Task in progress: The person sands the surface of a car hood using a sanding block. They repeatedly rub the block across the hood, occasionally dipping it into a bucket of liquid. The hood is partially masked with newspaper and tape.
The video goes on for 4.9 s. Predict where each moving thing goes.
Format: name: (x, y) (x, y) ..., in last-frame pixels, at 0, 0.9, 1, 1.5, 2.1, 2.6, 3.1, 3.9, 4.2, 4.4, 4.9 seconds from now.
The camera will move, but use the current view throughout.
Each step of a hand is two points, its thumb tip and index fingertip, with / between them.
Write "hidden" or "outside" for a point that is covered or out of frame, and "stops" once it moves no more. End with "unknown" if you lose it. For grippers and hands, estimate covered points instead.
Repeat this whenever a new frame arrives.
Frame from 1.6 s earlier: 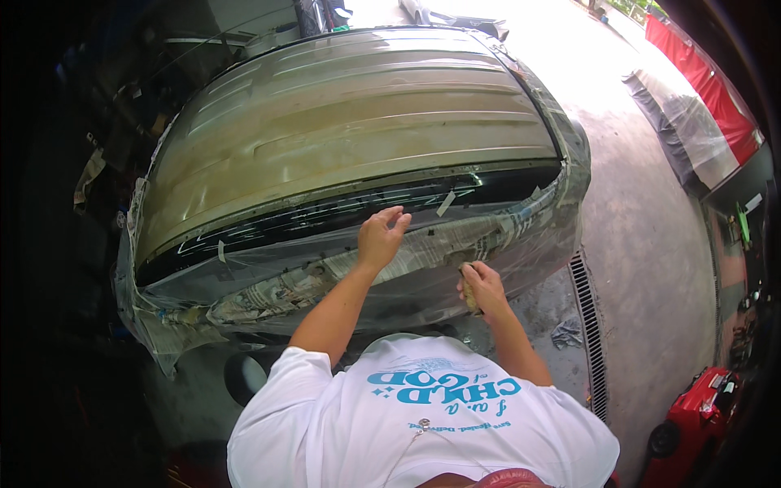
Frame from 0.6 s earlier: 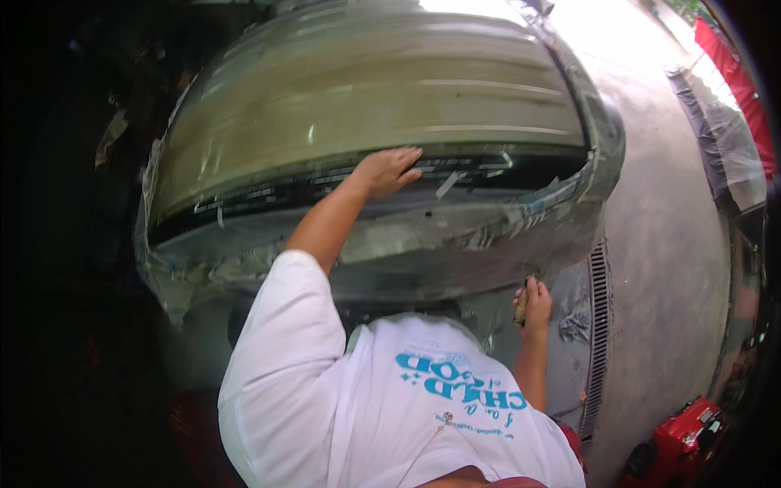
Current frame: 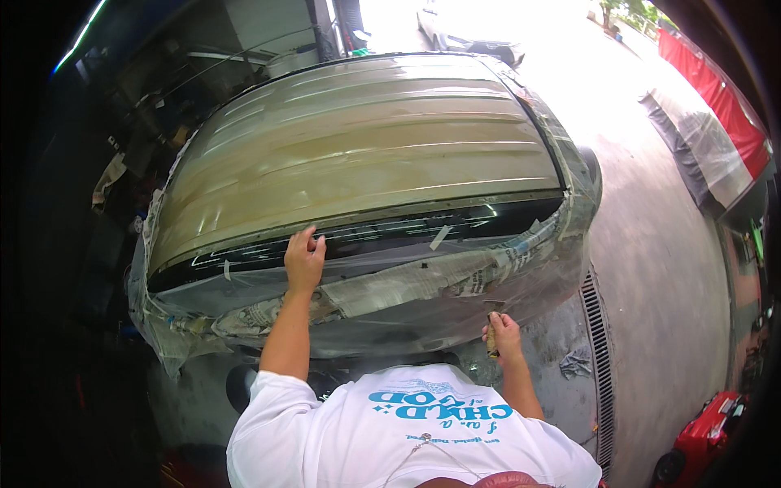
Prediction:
metal scraper with wooden handle: (493, 329) (421, 351) (421, 355) (423, 377) (403, 388) (368, 357) (420, 342) (438, 288) (439, 279) (456, 261) (482, 218)
left hand: (322, 241)/(315, 230) (337, 448)/(328, 448) (336, 442)/(326, 443) (336, 398)/(332, 400) (330, 392)/(332, 400) (256, 342)/(243, 338) (318, 222)/(305, 216) (311, 228)/(304, 226) stops
right hand: (491, 314)/(490, 318) (414, 356)/(414, 351) (415, 363)/(415, 359) (418, 380)/(421, 378) (405, 392)/(408, 382) (371, 364)/(374, 358) (425, 349)/(423, 342) (448, 298)/(442, 287) (452, 285)/(444, 274) (469, 268)/(461, 258) (488, 232)/(490, 212)

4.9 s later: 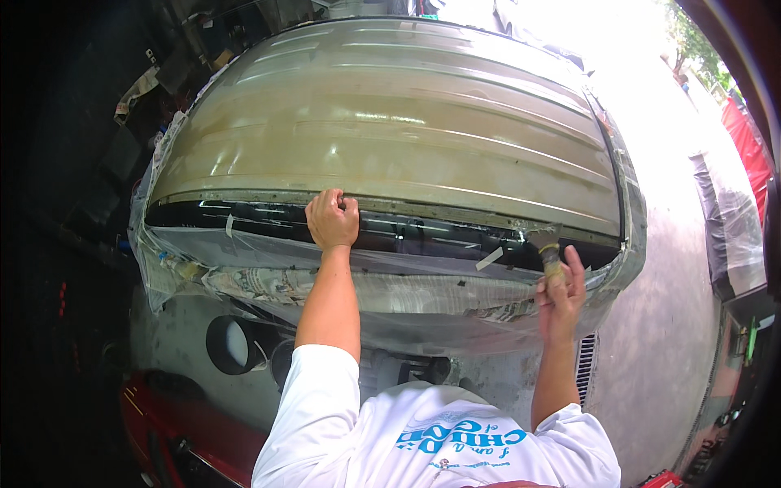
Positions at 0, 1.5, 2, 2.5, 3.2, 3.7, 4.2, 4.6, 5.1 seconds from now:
metal scraper with wooden handle: (550, 257) (517, 211) (510, 213) (510, 215) (506, 216) stops
right hand: (553, 276)/(560, 253) (514, 215)/(518, 210) (517, 216)/(515, 208) (522, 227)/(515, 219) (507, 220)/(511, 217) (501, 219)/(509, 218) (498, 217)/(509, 217) (504, 213)/(509, 216) (509, 214)/(509, 213)

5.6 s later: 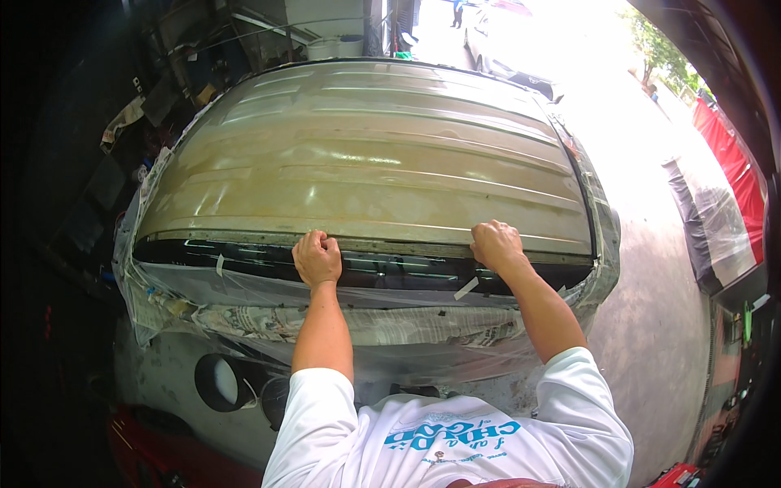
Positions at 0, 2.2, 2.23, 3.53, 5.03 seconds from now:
metal scraper with wooden handle: (475, 245) (476, 250) (475, 249) (484, 247) (489, 239)

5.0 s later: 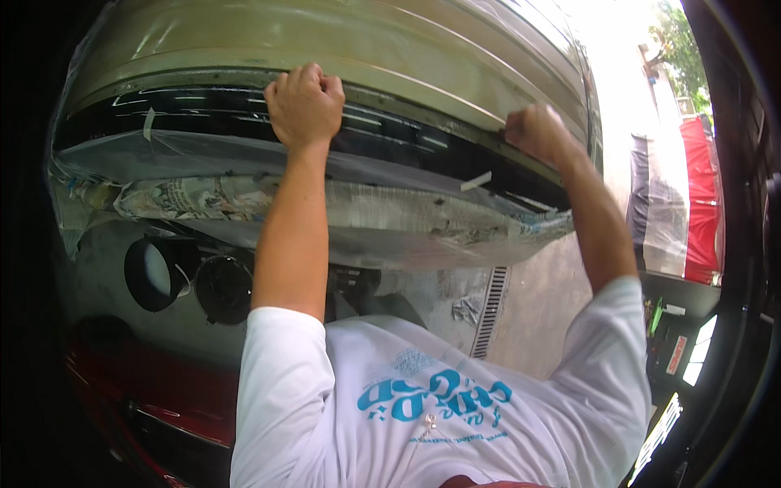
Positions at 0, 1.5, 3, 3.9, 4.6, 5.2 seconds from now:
metal scraper with wooden handle: (508, 132) (500, 152) (500, 145) (498, 144) (498, 143) (496, 137)
right hand: (513, 134)/(513, 133) (499, 153)/(504, 151) (499, 147)/(505, 144) (500, 142)/(505, 138) (501, 138)/(507, 136) (499, 136)/(506, 134)

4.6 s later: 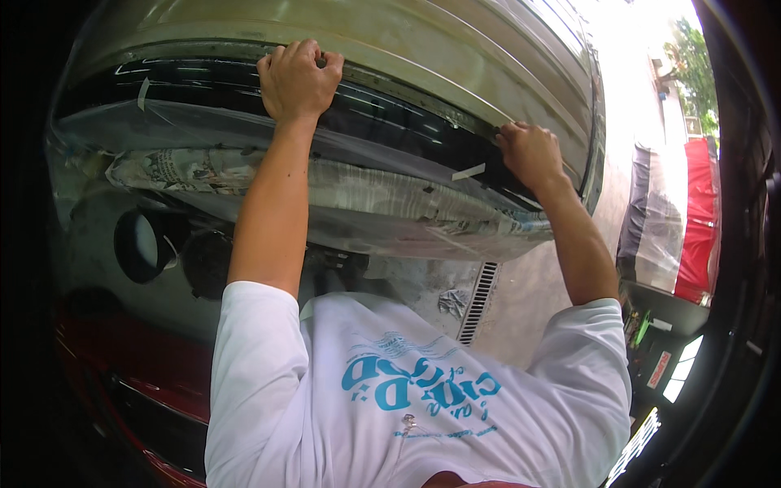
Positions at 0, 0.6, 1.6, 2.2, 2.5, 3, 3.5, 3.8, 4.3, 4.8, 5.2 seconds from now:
metal scraper with wooden handle: (500, 138) (499, 132) hidden hidden hidden hidden (499, 104) (525, 96) (600, 169) (540, 278) (537, 329)
left hand: (328, 51)/(316, 59) (333, 47)/(320, 53) (361, 47)/(351, 44) (360, 48)/(351, 44) (360, 48)/(351, 44) (358, 46)/(348, 43) (352, 49)/(343, 49) (349, 56)/(342, 55) (315, 53)/(308, 60) (297, 35)/(283, 38) (306, 39)/(293, 39)
right hand: (504, 134)/(511, 132) (502, 131)/(510, 130) (431, 74)/(433, 74) (426, 76)/(426, 76) (427, 77)/(426, 75) (440, 76)/(437, 73) (486, 77)/(479, 72) (512, 97)/(505, 90) (603, 181)/(610, 172) (541, 289)/(537, 282) (535, 339)/(534, 330)

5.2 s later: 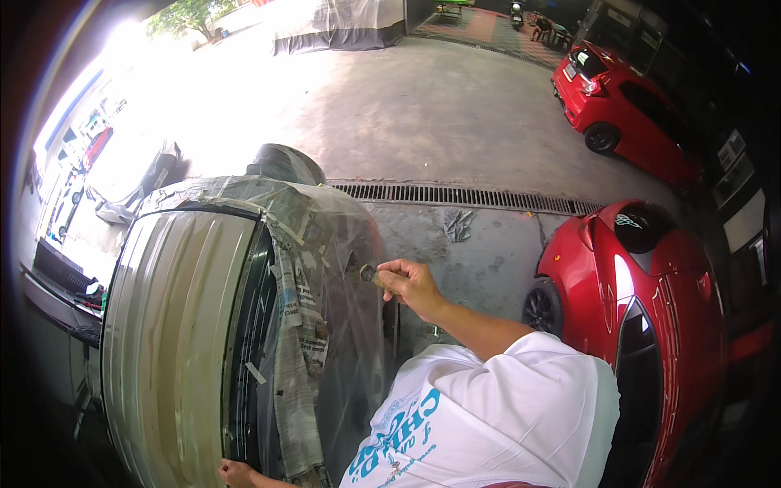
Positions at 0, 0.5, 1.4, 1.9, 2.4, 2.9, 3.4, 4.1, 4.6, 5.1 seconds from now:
metal scraper with wooden handle: (370, 273) (326, 318) (498, 363) (530, 389) (529, 399) (502, 423) (505, 420) (522, 350) (530, 377) (522, 479)
left hand: (224, 462)/(227, 466) (227, 466)/(232, 470) (217, 462)/(219, 467) (304, 338)/(296, 330) (513, 358)/(507, 354) (526, 353)/(523, 349) (516, 420)/(505, 419) (522, 360)/(522, 356) (525, 383)/(528, 379) (517, 479)/(524, 476)
right hand: (378, 276)/(374, 271) (340, 329)/(332, 311) (495, 372)/(502, 360) (530, 390)/(532, 395) (538, 397)/(531, 389) (506, 421)/(504, 417) (503, 422)/(512, 422) (408, 449)/(404, 450) (429, 457)/(422, 462) (428, 454)/(424, 456)

